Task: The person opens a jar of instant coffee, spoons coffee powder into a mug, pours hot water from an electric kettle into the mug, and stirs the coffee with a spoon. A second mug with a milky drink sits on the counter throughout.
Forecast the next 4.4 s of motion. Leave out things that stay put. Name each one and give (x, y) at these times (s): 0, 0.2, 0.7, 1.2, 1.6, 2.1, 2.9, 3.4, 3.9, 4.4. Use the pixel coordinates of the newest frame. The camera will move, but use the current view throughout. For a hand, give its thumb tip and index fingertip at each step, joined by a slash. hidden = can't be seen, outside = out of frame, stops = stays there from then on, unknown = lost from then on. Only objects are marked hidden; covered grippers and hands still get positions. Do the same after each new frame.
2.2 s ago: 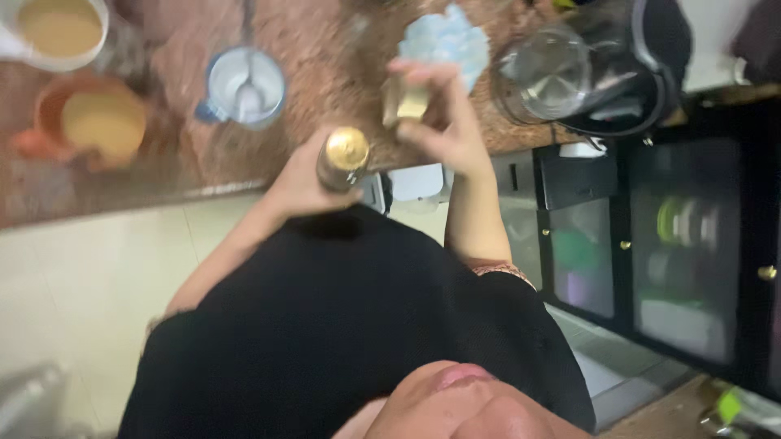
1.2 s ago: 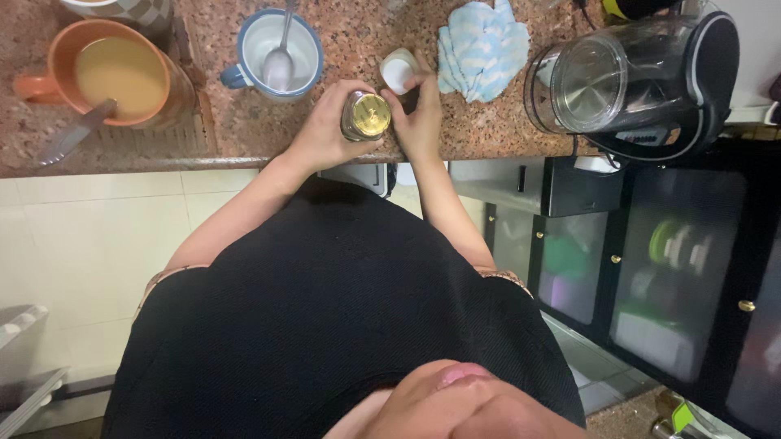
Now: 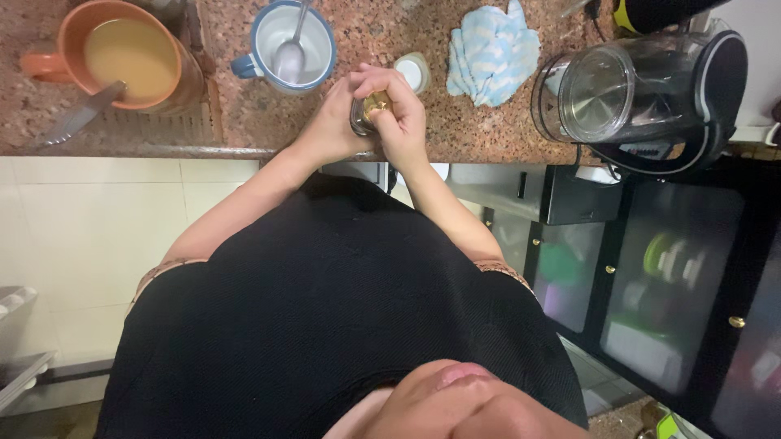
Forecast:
right hand: (379, 114)/(364, 96) (375, 108)/(364, 97) (374, 98)/(363, 99) (391, 92)/(398, 67) (379, 100)/(399, 91) (384, 92)/(395, 93) (381, 96)/(372, 86) (381, 68)/(379, 63) (380, 101)/(400, 89) (395, 101)/(401, 97)

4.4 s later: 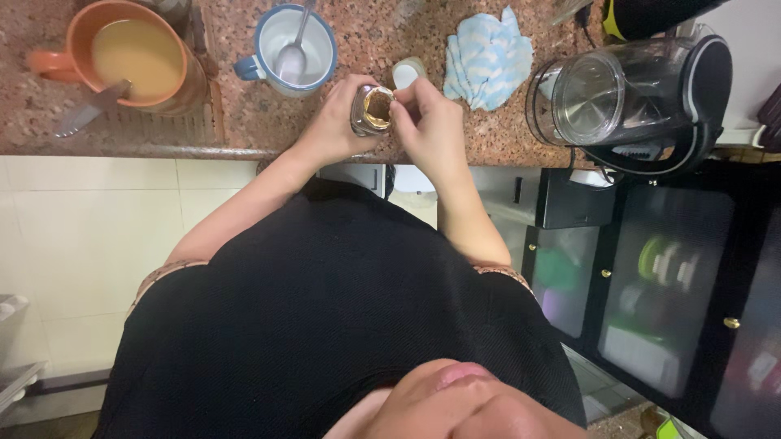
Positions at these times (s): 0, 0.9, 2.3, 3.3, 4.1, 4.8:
metal spoon: (298, 39) (298, 39) (298, 39) (298, 39) (376, 15) (451, 134)
right hand: (396, 104)/(401, 101) (375, 126)/(390, 118) (413, 103)/(417, 85) outside (434, 11)/(415, 8) (478, 138)/(465, 138)

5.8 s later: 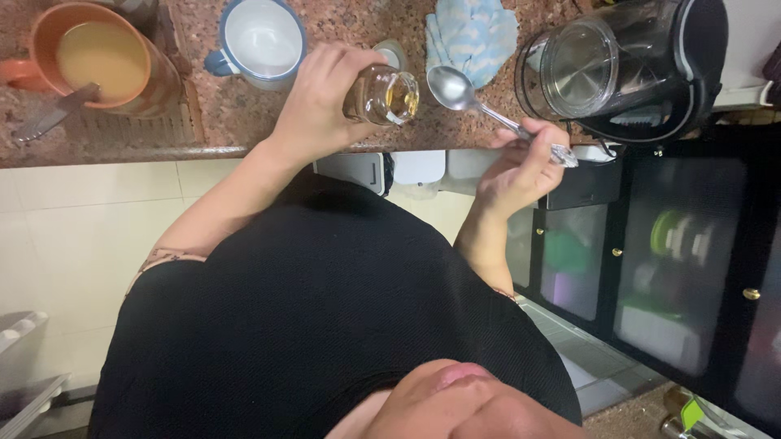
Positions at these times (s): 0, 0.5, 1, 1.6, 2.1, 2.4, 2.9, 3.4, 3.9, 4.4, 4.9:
glass instant coffee jar: (379, 95) (280, 85) (244, 92) (249, 81) (252, 82) (245, 83) (242, 83) (253, 89) (260, 111) (267, 125) (261, 97)
metal spoon: (494, 113) (381, 55) (321, 43) (322, 46) (322, 43) (321, 42) (318, 42) (319, 40) (326, 35) (316, 41) (326, 35)
left hand: (383, 123)/(380, 60) (317, 129)/(264, 45) (266, 95)/(245, 71) (235, 55)/(260, 72) (243, 64)/(262, 73) (228, 56)/(261, 72) (221, 54)/(264, 70) (258, 90)/(261, 66) (285, 153)/(260, 78) (288, 165)/(271, 95) (284, 134)/(260, 80)
right hand: (555, 135)/(536, 127) (434, 71)/(418, 62) (372, 48)/(357, 41) (365, 45)/(350, 40) (367, 37)/(351, 36) (367, 35)/(350, 34) (363, 37)/(347, 35) (365, 36)/(349, 34) (371, 32)/(359, 30) (326, 54)/(319, 38) (370, 37)/(356, 32)

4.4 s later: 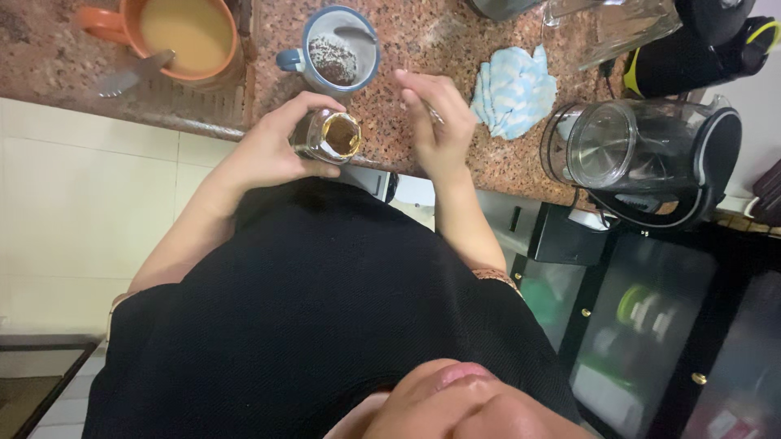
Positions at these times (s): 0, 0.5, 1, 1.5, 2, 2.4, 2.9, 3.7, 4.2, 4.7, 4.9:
glass instant coffee jar: (327, 137) (329, 109) (322, 100) (324, 95) (324, 95) (333, 111) (340, 138) (346, 149) (367, 156) (404, 144) (419, 146)
gold jar lid: (449, 98) (449, 98) (449, 98) (449, 98) (449, 98) (449, 98) (449, 98) (449, 98) (449, 98) (489, 109) (473, 126)
metal spoon: (398, 76) (402, 70) (404, 80) (405, 79) (405, 78) (405, 75) (394, 77) (372, 51) (384, 63) stops
left hand: (336, 176)/(340, 110) (342, 148)/(331, 93) (323, 83)/(334, 92) (316, 61)/(340, 80) (316, 68)/(339, 86) (342, 140)/(344, 80) (345, 179)/(356, 116) (349, 189)/(365, 128) (368, 195)/(384, 136) (404, 180)/(418, 123) (418, 182)/(431, 122)
right hand: (406, 90)/(403, 75) (444, 82)/(431, 74) (443, 86)/(428, 79) (441, 85)/(427, 78) (441, 83)/(427, 76) (444, 80)/(428, 73) (406, 93)/(402, 82) (388, 45)/(383, 39) (410, 118)/(424, 72) (488, 118)/(516, 96) (473, 140)/(508, 97)

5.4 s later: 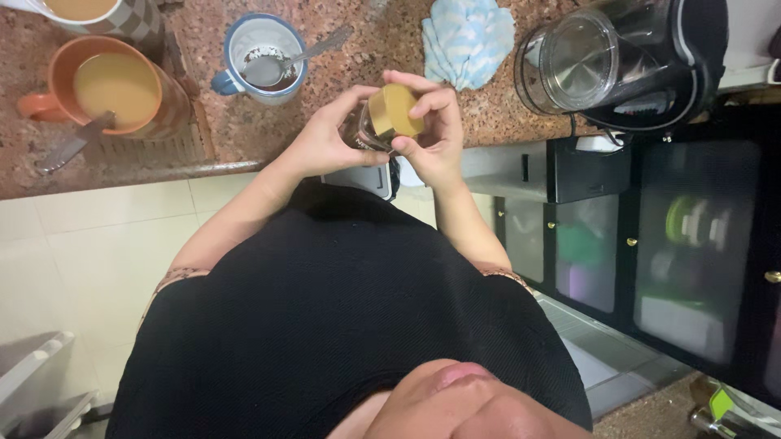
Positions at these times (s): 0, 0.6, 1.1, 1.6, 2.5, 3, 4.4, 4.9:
glass instant coffee jar: (372, 128) (379, 161) (379, 156) (371, 179) (372, 175) (360, 187) (351, 179) (366, 162)
gold jar lid: (397, 111) (413, 137) (411, 119) (409, 155) (403, 145) (411, 173) (394, 159) (394, 144)
left hand: (385, 163)/(384, 97) (377, 162)/(405, 136) (386, 161)/(404, 130) (363, 156)/(399, 178) (373, 160)/(399, 162) (357, 142)/(401, 200) (338, 146)/(400, 173) (361, 168)/(391, 141)
right hand: (393, 141)/(415, 111) (432, 163)/(396, 118) (398, 133)/(414, 104) (428, 187)/(397, 130) (386, 158)/(385, 123) (405, 197)/(384, 143) (412, 201)/(380, 161) (406, 178)/(376, 125)

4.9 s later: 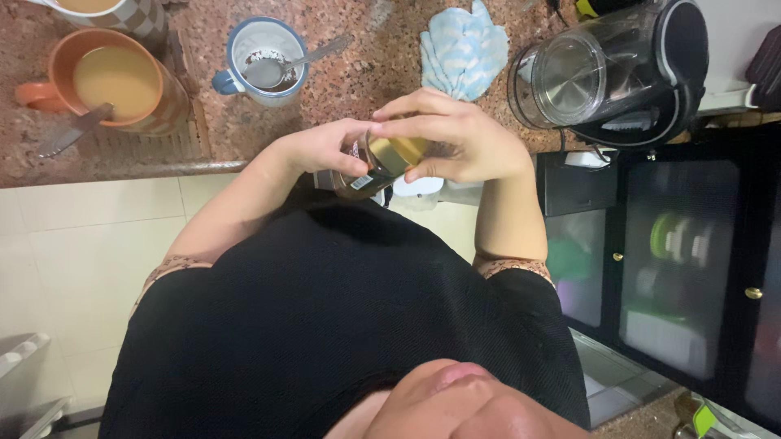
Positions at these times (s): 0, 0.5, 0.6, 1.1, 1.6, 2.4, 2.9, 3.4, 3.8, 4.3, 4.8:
glass instant coffee jar: (366, 168) (372, 170) (377, 156) (382, 146) (382, 177) (378, 154) (383, 142) (380, 151) (372, 195) (379, 169) (378, 170)
gold jar lid: (397, 149) (398, 146) (398, 135) (407, 136) (413, 173) (401, 131) (409, 127) (408, 138) (410, 181) (410, 154) (408, 162)
left hand: (361, 174)/(391, 148) (376, 186)/(401, 148) (385, 188)/(402, 132) (402, 182)/(400, 115) (385, 210)/(408, 160) (400, 179)/(407, 125) (404, 174)/(401, 110) (396, 187)/(404, 124) (376, 217)/(408, 179) (383, 204)/(417, 148) (381, 200)/(405, 154)
right hand: (406, 182)/(379, 131) (402, 173)/(381, 123) (407, 179)/(392, 109) (389, 158)/(393, 95) (429, 200)/(390, 168) (390, 154)/(383, 97) (398, 173)/(410, 86) (408, 170)/(391, 115) (438, 199)/(412, 192) (443, 216)/(416, 114) (425, 188)/(390, 146)

